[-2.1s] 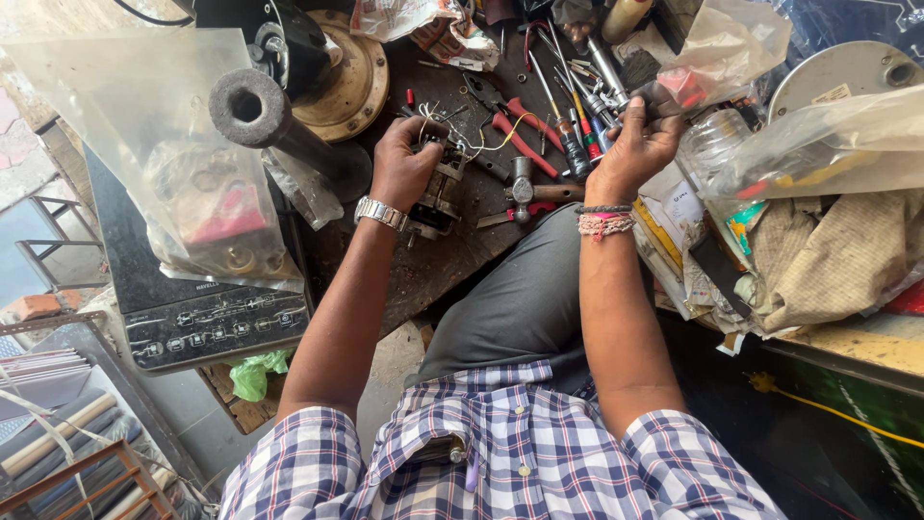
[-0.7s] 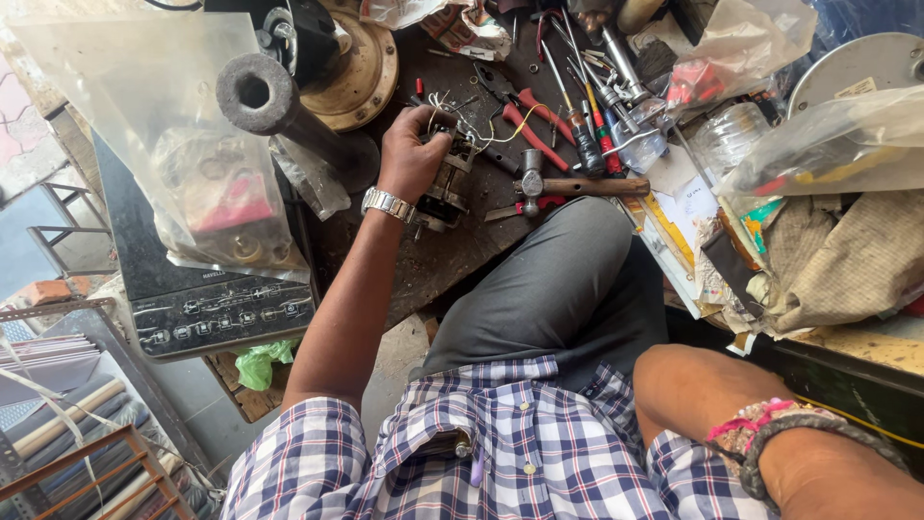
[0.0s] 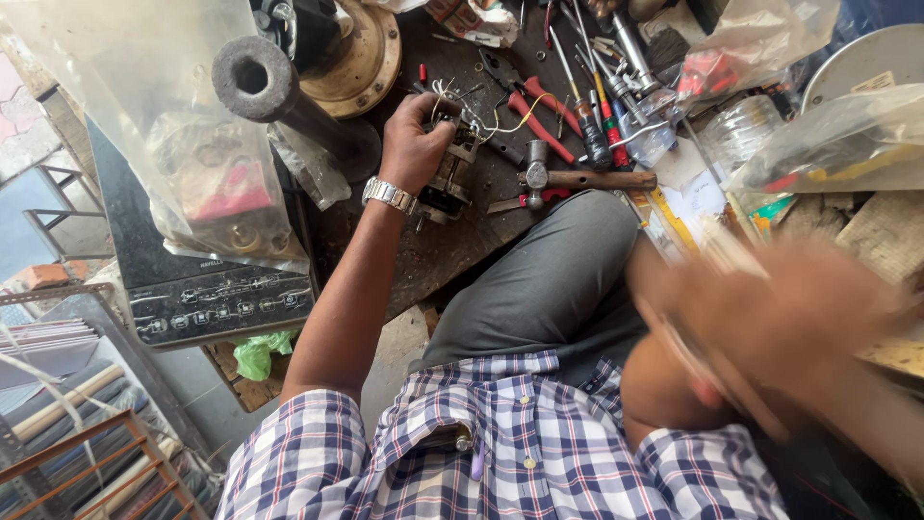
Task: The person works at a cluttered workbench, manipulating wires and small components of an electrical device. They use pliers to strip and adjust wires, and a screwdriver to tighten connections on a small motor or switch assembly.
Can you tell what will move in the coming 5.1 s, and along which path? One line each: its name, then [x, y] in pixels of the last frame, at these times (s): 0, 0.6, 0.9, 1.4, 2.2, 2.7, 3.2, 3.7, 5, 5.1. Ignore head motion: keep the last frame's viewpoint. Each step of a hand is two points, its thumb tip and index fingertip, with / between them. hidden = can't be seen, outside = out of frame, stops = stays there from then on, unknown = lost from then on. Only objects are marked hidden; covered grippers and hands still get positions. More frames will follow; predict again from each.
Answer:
left hand: [449, 123]/[454, 109] [445, 128]/[451, 111] [451, 131]/[455, 116] [460, 149]/[461, 120] [471, 139]/[455, 124] [465, 134]/[450, 116] [466, 146]/[459, 125] [459, 140]/[454, 130] [457, 133]/[453, 121] [458, 135]/[452, 122]
right hand: [625, 261]/[622, 233] [492, 184]/[491, 185] [507, 143]/[503, 135] [498, 127]/[494, 118] [484, 135]/[481, 125] [487, 131]/[486, 122] [476, 139]/[474, 129] stops

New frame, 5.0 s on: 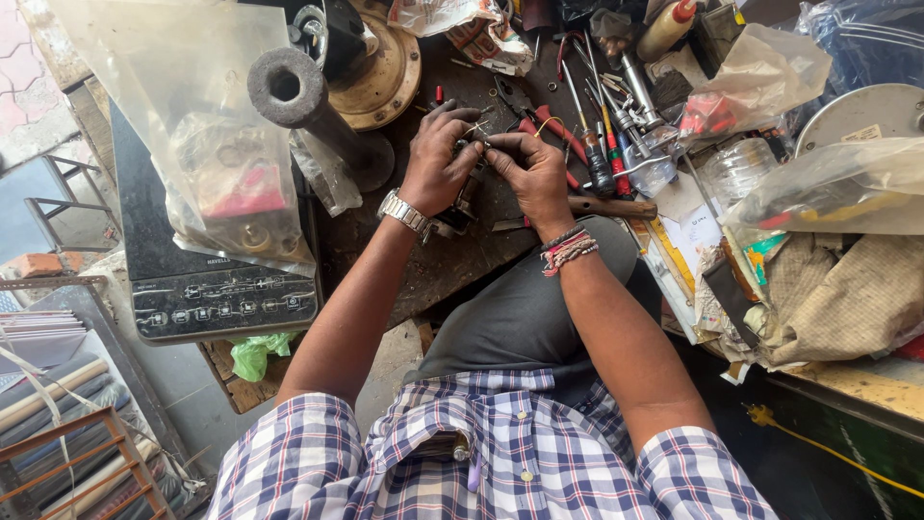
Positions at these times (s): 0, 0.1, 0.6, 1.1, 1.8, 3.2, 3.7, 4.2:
left hand: [478, 147]/[474, 136] [479, 149]/[473, 137] [470, 154]/[470, 133] [467, 150]/[467, 135] [486, 166]/[487, 147] [483, 157]/[483, 140] stops
right hand: [489, 153]/[487, 141] [491, 154]/[489, 142] [499, 149]/[498, 138] [502, 162]/[503, 152] [502, 173]/[503, 161] [495, 155]/[494, 144] stops

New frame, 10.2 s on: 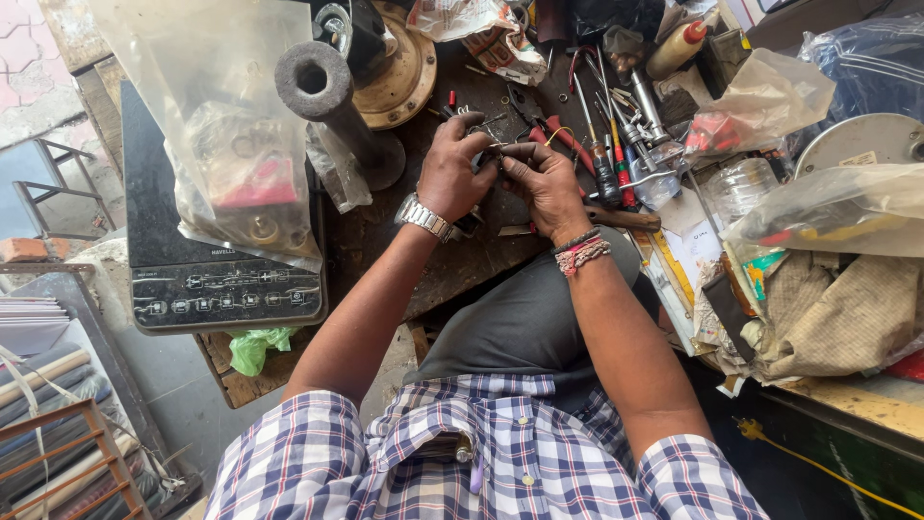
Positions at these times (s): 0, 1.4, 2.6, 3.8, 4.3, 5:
left hand: [492, 164]/[491, 147] [488, 159]/[487, 145] [488, 159]/[487, 145] [475, 150]/[476, 141] [475, 150]/[477, 136] [472, 149]/[463, 125]

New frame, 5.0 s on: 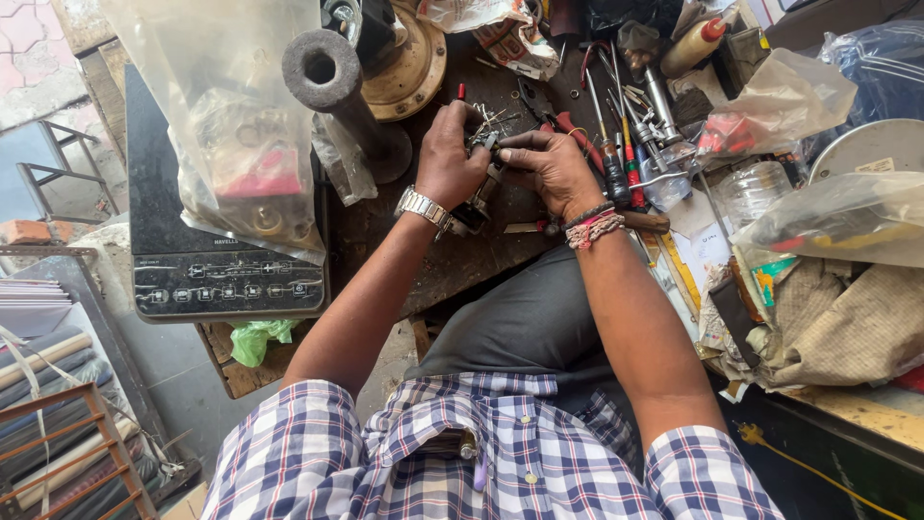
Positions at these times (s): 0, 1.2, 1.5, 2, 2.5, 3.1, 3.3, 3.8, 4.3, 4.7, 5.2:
left hand: [481, 143]/[473, 118] [496, 149]/[476, 120] [496, 147]/[476, 120] [495, 148]/[475, 123] [499, 155]/[474, 124] [498, 153]/[476, 126] [499, 154]/[477, 127] [490, 142]/[481, 119] [481, 137]/[481, 125] [486, 141]/[485, 126] [500, 145]/[495, 132]
right hand: [508, 154]/[504, 144] [506, 156]/[502, 147] [506, 155]/[502, 147] [513, 155]/[505, 145] [506, 163]/[501, 153] [498, 163]/[501, 151] [499, 162]/[503, 149] [507, 161]/[510, 148] [496, 163]/[499, 139] [530, 141]/[526, 128] [512, 150]/[508, 135]

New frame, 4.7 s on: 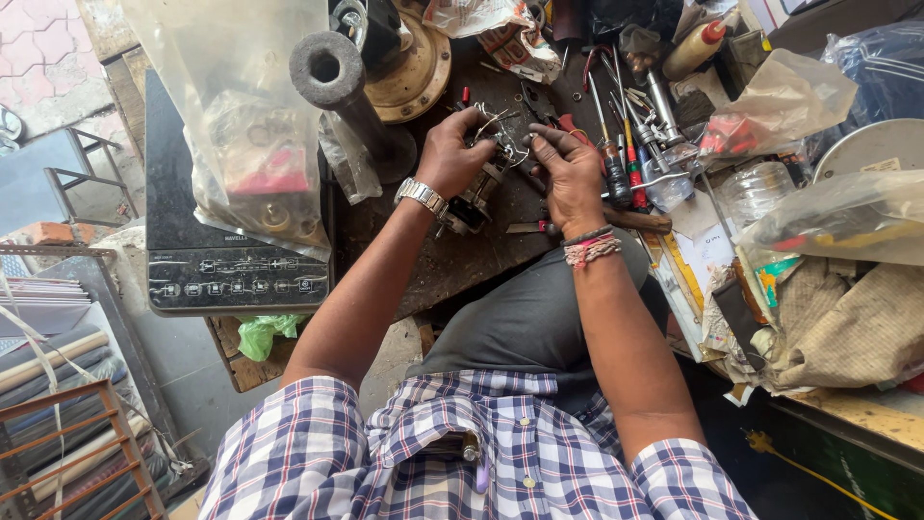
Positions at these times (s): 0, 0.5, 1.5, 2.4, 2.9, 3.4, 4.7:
right hand: [534, 141]/[530, 128] [516, 150]/[512, 135] [515, 146]/[511, 148] [509, 150]/[516, 148] [505, 151]/[510, 136] [503, 147]/[509, 137] [499, 152]/[505, 143]

